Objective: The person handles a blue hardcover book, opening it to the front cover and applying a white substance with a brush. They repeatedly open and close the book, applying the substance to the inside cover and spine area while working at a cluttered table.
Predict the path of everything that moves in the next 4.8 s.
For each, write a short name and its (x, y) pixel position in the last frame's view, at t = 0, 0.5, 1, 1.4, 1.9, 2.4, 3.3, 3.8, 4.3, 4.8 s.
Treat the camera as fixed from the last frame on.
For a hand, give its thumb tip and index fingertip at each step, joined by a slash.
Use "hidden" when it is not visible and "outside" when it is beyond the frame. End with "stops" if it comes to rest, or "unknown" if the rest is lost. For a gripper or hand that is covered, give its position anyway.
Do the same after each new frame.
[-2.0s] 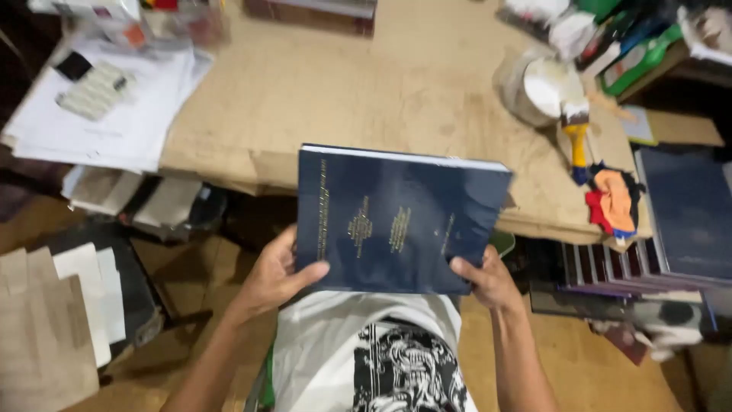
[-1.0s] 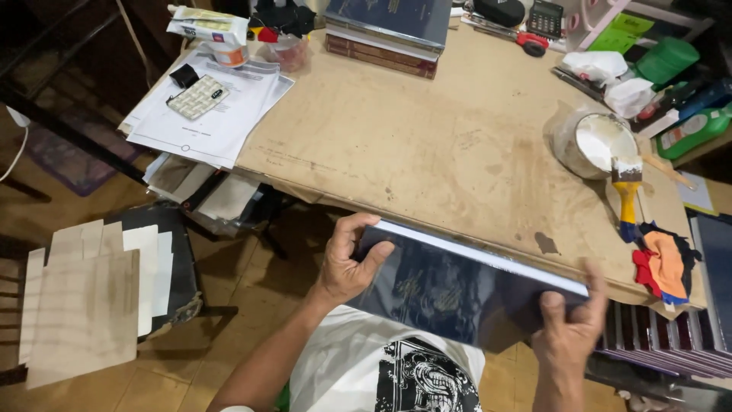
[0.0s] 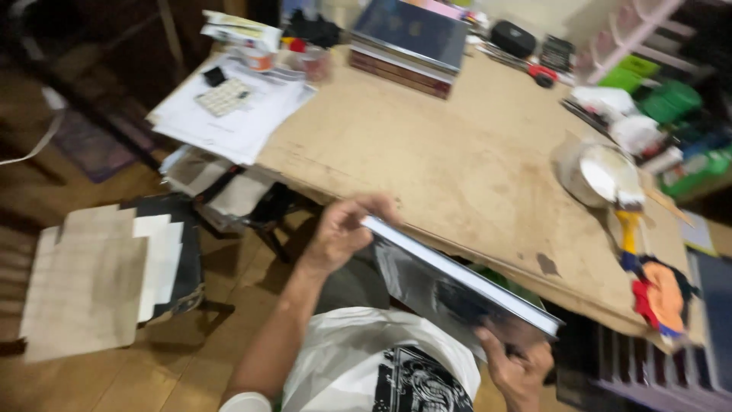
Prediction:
navy hardcover book with gold lettering: (455, 286) (458, 288) (452, 270) (461, 259) (473, 209) (480, 205) (466, 190) (479, 205) (501, 206) (509, 223)
left hand: (369, 236)/(390, 207) (374, 241)/(385, 228) (393, 204)/(401, 203) (429, 193)/(426, 197) (428, 237)/(421, 243) (450, 262)/(451, 211) (408, 211)/(403, 185) (456, 270)/(476, 245) (442, 228)/(466, 225) (454, 205)/(452, 179)
right hand: (480, 330)/(489, 324) (483, 325)/(509, 366) (492, 298)/(492, 308) (512, 247)/(507, 263) (562, 223)/(556, 221) (523, 277)/(521, 261) (544, 281)/(542, 266) (533, 289)/(529, 273) (534, 284)/(542, 262) (580, 313)/(574, 296)

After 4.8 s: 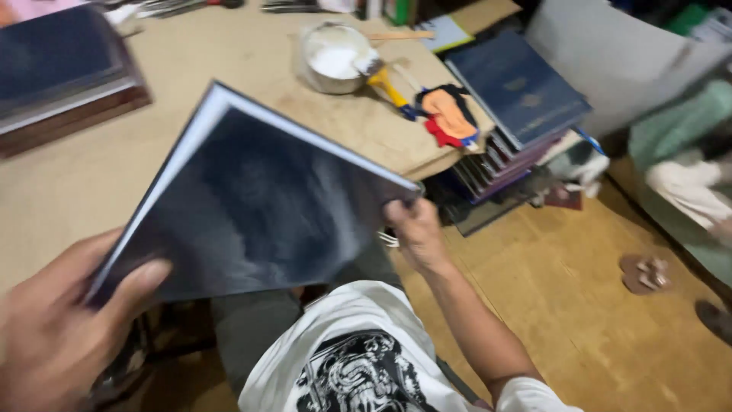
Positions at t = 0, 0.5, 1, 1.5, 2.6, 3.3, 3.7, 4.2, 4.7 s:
navy hardcover book with gold lettering: (257, 204) (358, 230) (442, 201) (598, 69) (529, 104) (515, 96) (518, 91) (522, 89) (513, 93)
left hand: (161, 264)/(146, 231) (256, 262)/(269, 239) (337, 219)/(343, 224) (288, 193)/(280, 181) (498, 168)/(489, 145) (555, 157)/(516, 127) (564, 166)/(522, 132) (568, 179)/(526, 136) (532, 123)/(509, 145)
right hand: (388, 207)/(383, 190) (431, 213)/(433, 201) (523, 191)/(516, 188) (664, 60)/(646, 56) (595, 93)/(601, 90) (587, 94)/(594, 84) (593, 94)/(595, 85) (598, 97)/(597, 87) (560, 66)/(568, 59)

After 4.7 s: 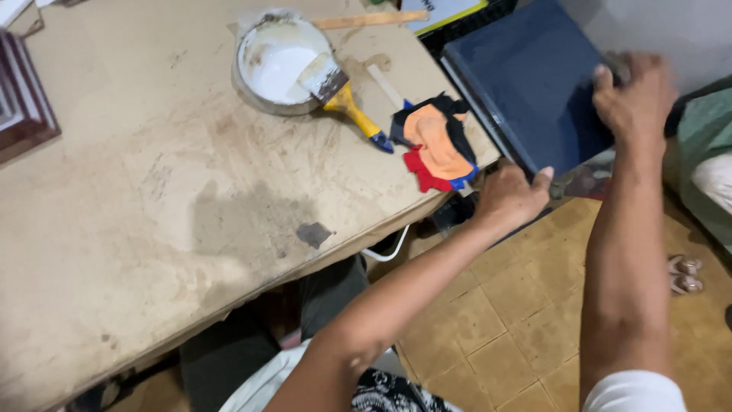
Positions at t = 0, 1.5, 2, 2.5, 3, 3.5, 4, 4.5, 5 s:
right hand: (601, 68)/(614, 56) (294, 223)/(293, 215) (300, 211)/(302, 206) (292, 205)/(295, 204) (302, 202)/(300, 202) (143, 204)/(160, 201) (14, 122)/outside outside outside

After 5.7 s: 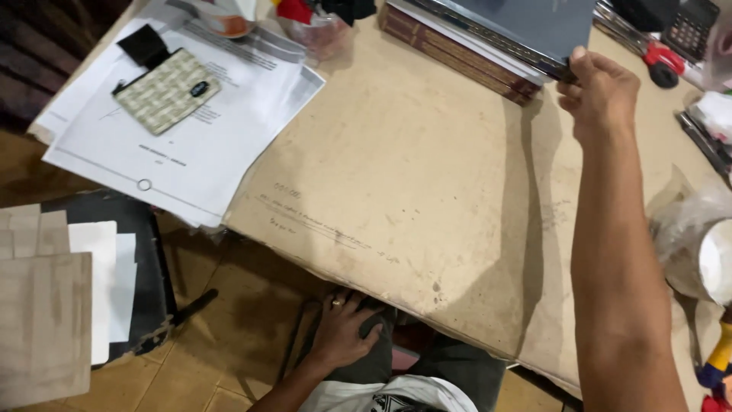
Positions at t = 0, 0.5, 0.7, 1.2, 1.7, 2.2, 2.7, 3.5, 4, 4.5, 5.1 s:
navy hardcover book with gold lettering: (515, 23) outside (554, 23) (493, 278) (489, 240) (490, 208) (477, 211) (491, 255) (552, 403) outside (418, 354)
left hand: (379, 326)/(382, 308) (378, 325)/(380, 307) (377, 325)/(379, 306) (414, 357)/(416, 317) (395, 275)/(389, 233) (413, 226)/(428, 209) (400, 218)/(424, 193) (390, 259)/(395, 229) outside/(489, 360) outside (389, 352)/(375, 331)
right hand: (579, 51)/(576, 56) (591, 21)/(595, 28) (628, 108)/(637, 108) outside/(569, 395) outside outside outside outside outside outside outside

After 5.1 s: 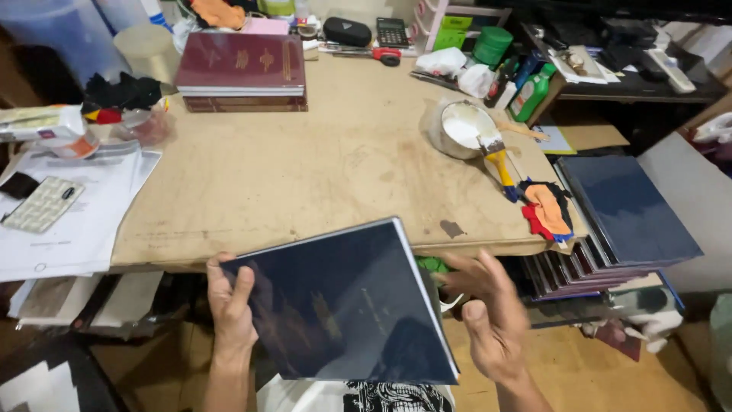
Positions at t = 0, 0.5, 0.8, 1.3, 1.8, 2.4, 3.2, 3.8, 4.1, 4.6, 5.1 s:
navy hardcover book with gold lettering: (341, 309) (319, 276) (321, 281) (322, 297) (361, 297) (418, 259) (423, 273) (407, 300) (378, 317) (345, 244) (348, 230)
left hand: (248, 268)/(233, 261) (229, 254)/(217, 249) (232, 255)/(220, 249) (241, 266)/(226, 258) (290, 253)/(269, 234) (332, 309)/(359, 279) (327, 307)/(327, 255) (305, 274)/(294, 258) (301, 270)/(289, 245) (389, 167)/(390, 136) (332, 222)/(340, 203)

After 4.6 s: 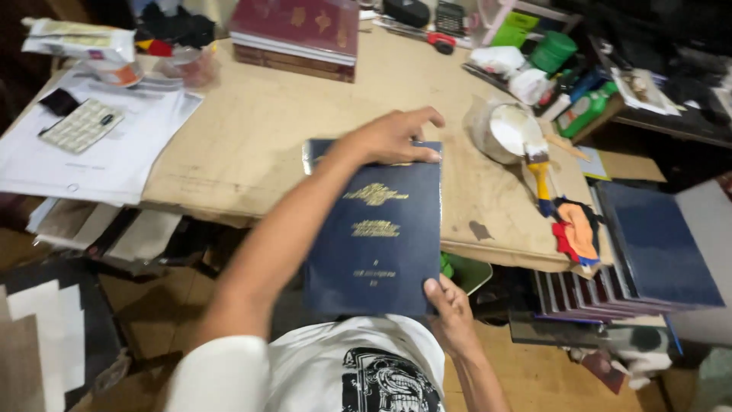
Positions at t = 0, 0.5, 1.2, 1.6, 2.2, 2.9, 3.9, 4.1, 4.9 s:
navy hardcover book with gold lettering: (373, 229) (376, 218) (378, 215) (376, 218) (379, 206) (386, 180) (328, 176) stops
left hand: (435, 159)/(441, 128) (363, 204)/(374, 187) (354, 249)/(357, 206) (363, 298)/(360, 220) (355, 267)/(351, 232) (362, 236)/(356, 200) (296, 221)/(296, 240) (327, 193)/(329, 185) (332, 198)/(339, 179)
right hand: (428, 283)/(412, 270) (423, 259)/(414, 259) (435, 293)/(421, 291) (425, 301)/(419, 294) (426, 270)/(428, 273) (452, 263)/(431, 268) (465, 203)/(464, 202) (448, 194)/(449, 189) (434, 195)/(437, 190)

